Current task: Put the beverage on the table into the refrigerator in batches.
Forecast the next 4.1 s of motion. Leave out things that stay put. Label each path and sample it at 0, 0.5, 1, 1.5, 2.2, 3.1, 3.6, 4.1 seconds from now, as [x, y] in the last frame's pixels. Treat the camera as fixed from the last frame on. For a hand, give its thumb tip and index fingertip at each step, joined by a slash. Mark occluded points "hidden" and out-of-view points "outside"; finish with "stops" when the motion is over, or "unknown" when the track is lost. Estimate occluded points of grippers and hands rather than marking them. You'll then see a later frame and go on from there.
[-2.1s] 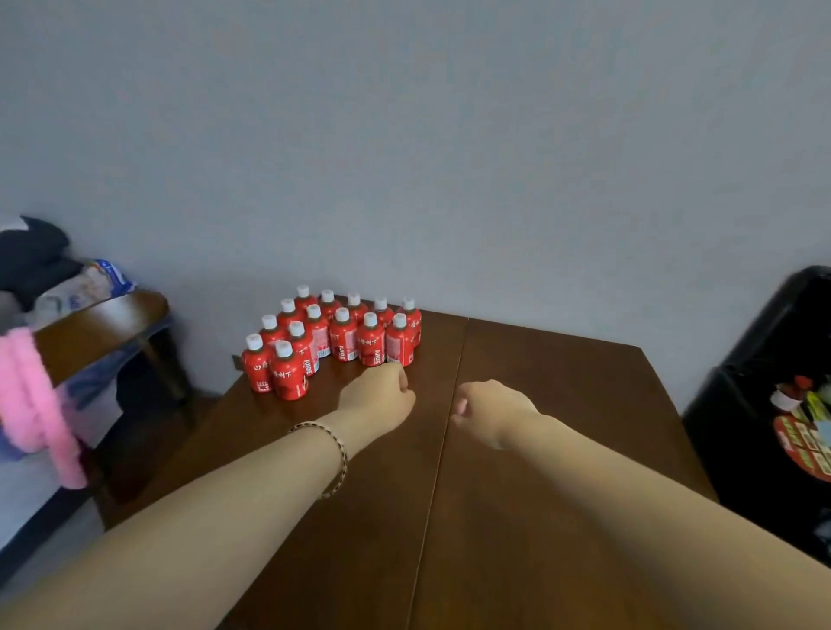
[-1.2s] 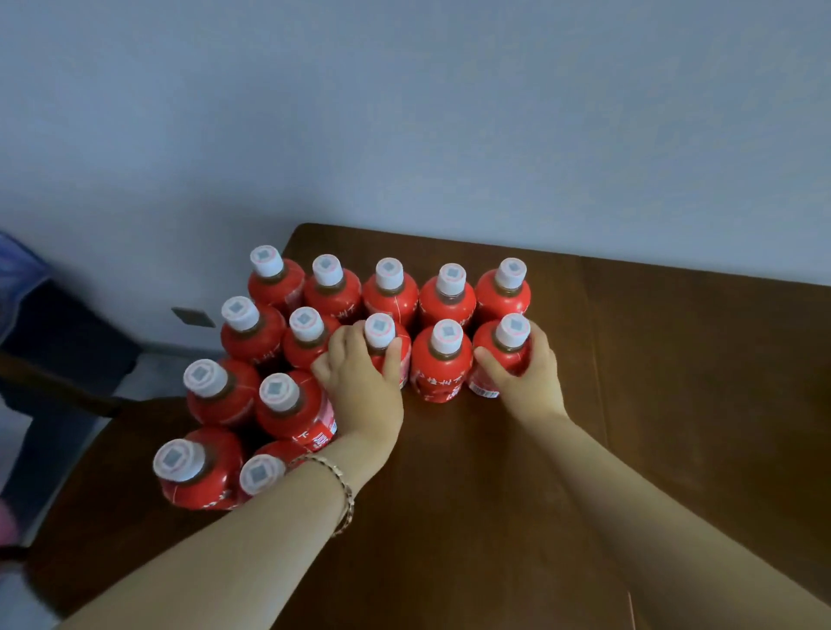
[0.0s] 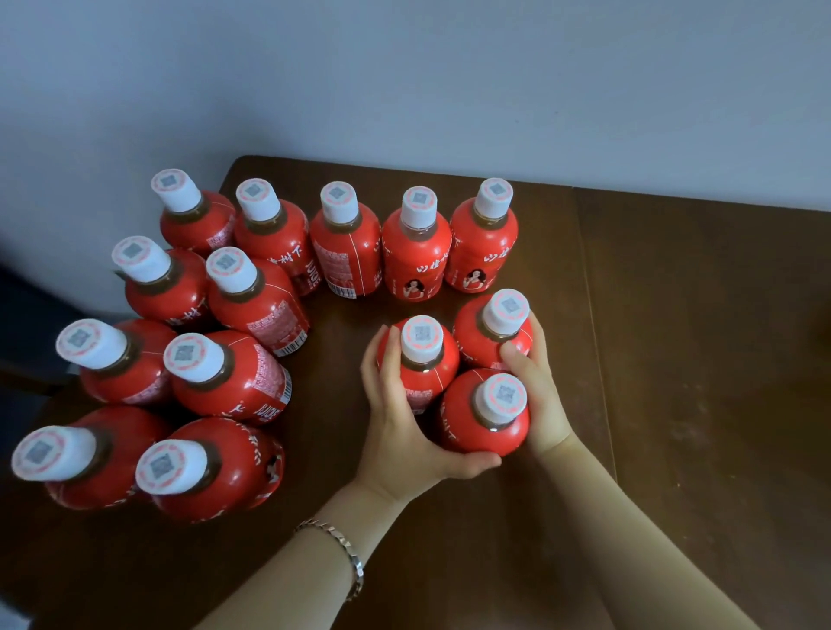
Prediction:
bunch of three red drink bottles: [467, 370] [459, 352] [457, 386] [459, 398] [456, 376] hidden hidden hidden
left hand: [502, 441]/[411, 320] [453, 320]/[413, 264] [493, 478]/[476, 399] [469, 542]/[470, 419] [489, 473]/[472, 382] unknown
right hand: [492, 349]/[498, 303] [504, 323]/[520, 294] [478, 362]/[514, 307] [483, 518]/[497, 415] [448, 477]/[445, 379] unknown

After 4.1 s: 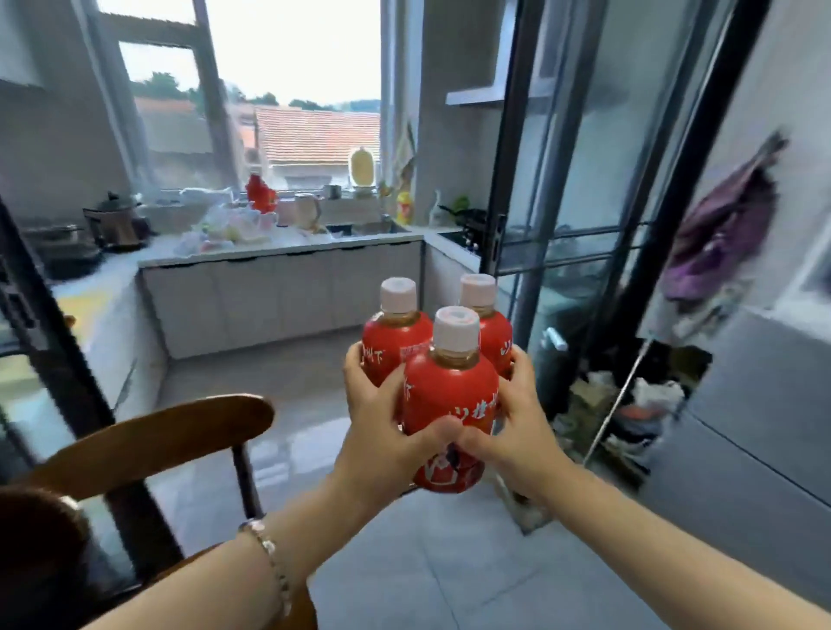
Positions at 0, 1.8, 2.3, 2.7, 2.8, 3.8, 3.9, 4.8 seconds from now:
bunch of three red drink bottles: [444, 383] hidden hidden outside outside outside outside hidden

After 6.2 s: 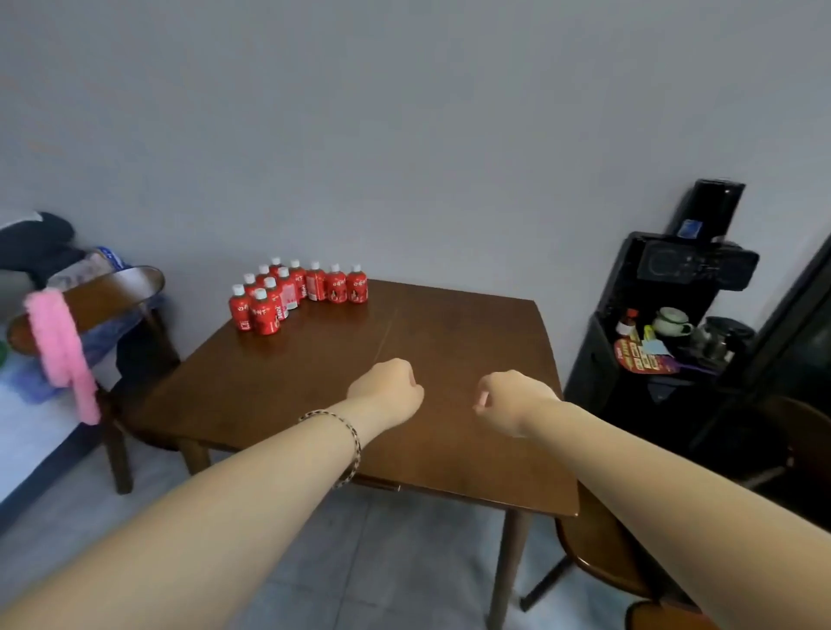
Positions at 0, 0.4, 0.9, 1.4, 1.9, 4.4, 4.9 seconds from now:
bunch of three red drink bottles: [336, 286] [336, 286] [336, 286] [335, 283] [339, 294] [470, 312] hidden
left hand: [415, 380]/[414, 390] [330, 303]/[332, 304] [317, 281]/[314, 270] [329, 278]/[310, 264] [327, 279]/[331, 271] [427, 345]/[466, 279] unknown
right hand: [474, 400]/[476, 399] [375, 322]/[376, 328] [349, 295]/[356, 283] [335, 286]/[369, 273] [343, 297]/[353, 276] unknown

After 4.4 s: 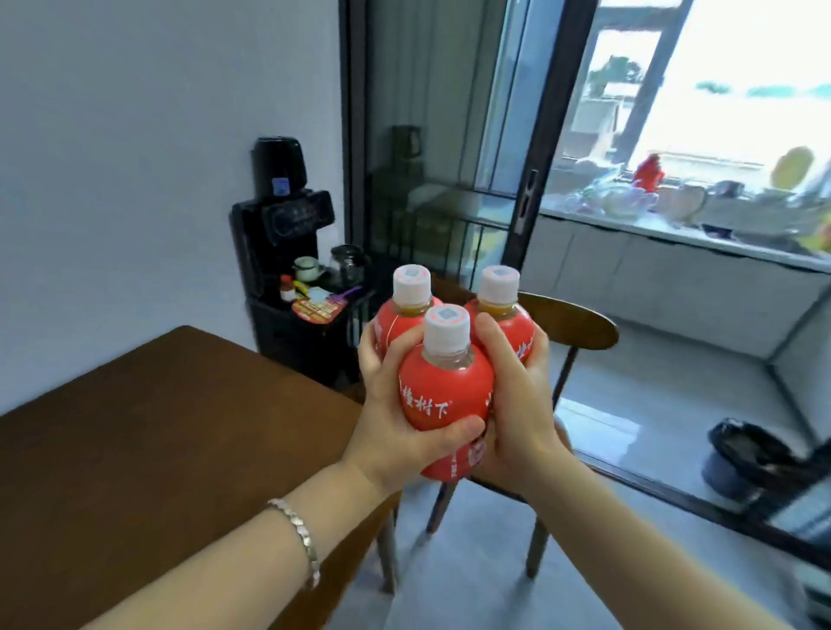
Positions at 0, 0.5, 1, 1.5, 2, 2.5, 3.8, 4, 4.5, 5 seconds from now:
bunch of three red drink bottles: [448, 370] outside outside hidden hidden hidden hidden hidden hidden hidden
left hand: [496, 443]/[449, 338] outside outside unknown

